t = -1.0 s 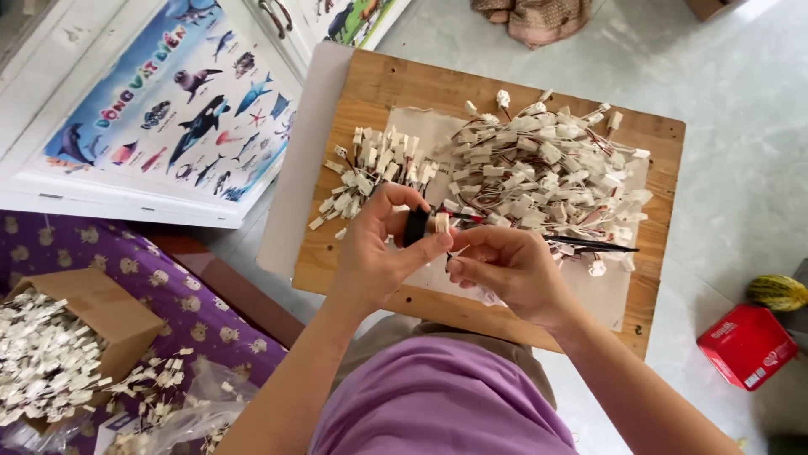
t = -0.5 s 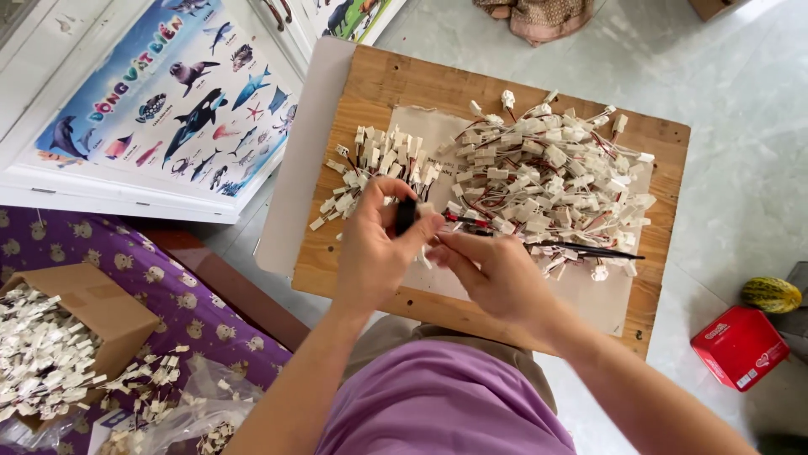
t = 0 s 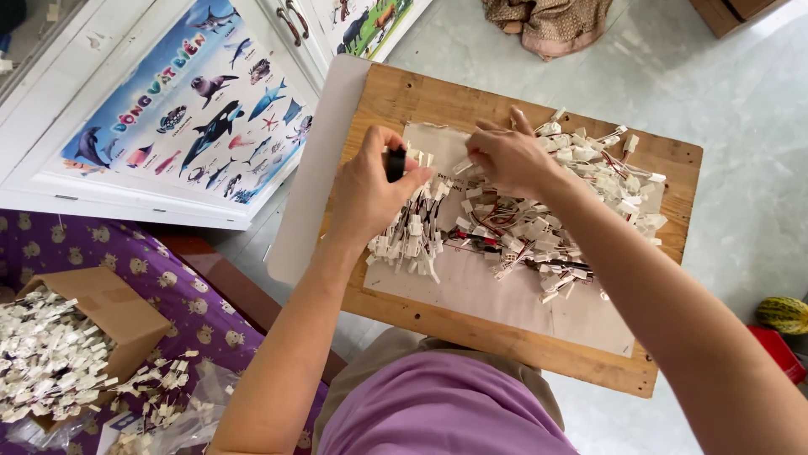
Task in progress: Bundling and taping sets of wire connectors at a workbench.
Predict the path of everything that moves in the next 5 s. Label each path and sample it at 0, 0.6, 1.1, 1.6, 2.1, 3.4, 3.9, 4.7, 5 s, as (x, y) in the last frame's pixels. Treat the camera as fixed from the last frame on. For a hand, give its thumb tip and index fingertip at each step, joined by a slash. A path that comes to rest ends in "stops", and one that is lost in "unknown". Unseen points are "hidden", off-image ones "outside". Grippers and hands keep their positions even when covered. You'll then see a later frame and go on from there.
black tape roll: (395, 164) (427, 205) (443, 241) (466, 242) hidden (470, 231) (471, 240) (434, 250) (466, 242)
wire set with white connectors: (467, 164) (466, 216) (462, 223) (471, 226) (471, 224) (482, 260) (483, 255) (460, 226) (469, 224)
left hand: (432, 170)/(397, 147) (453, 219)/(434, 198) (447, 257)/(433, 180) (468, 238)/(439, 175) (475, 218)/(440, 175) (462, 219)/(471, 204) (470, 260)/(481, 222) (432, 257)/(412, 206) (467, 251)/(425, 187)
right hand: (472, 156)/(468, 151) (482, 224)/(478, 214) (483, 244)/(486, 248) (484, 247)/(478, 241) (484, 242)/(480, 235) (488, 254)/(485, 230) (486, 255)/(482, 248) (466, 230)/(471, 228) (483, 244)/(485, 237)

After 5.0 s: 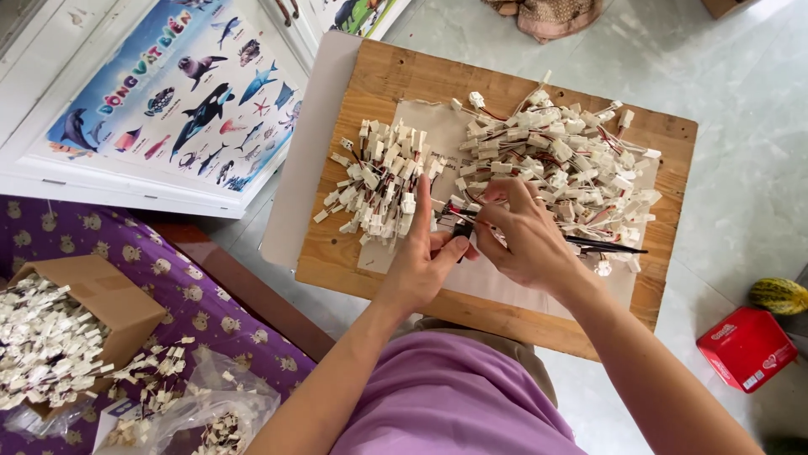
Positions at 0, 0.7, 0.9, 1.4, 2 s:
black tape roll: (462, 231) (466, 239) (469, 230) (482, 240) (483, 238)
wire set with white connectors: (465, 214) (468, 212) (475, 210) (463, 251) (461, 250)
left hand: (463, 241)/(419, 175) (469, 210)/(423, 160) (467, 203)/(421, 165) (494, 209)/(474, 128) (433, 175)/(434, 140)
right hand: (480, 233)/(482, 227) (478, 233)/(474, 217) (483, 223)/(481, 213) (489, 270)/(491, 278) (490, 272)/(489, 280)

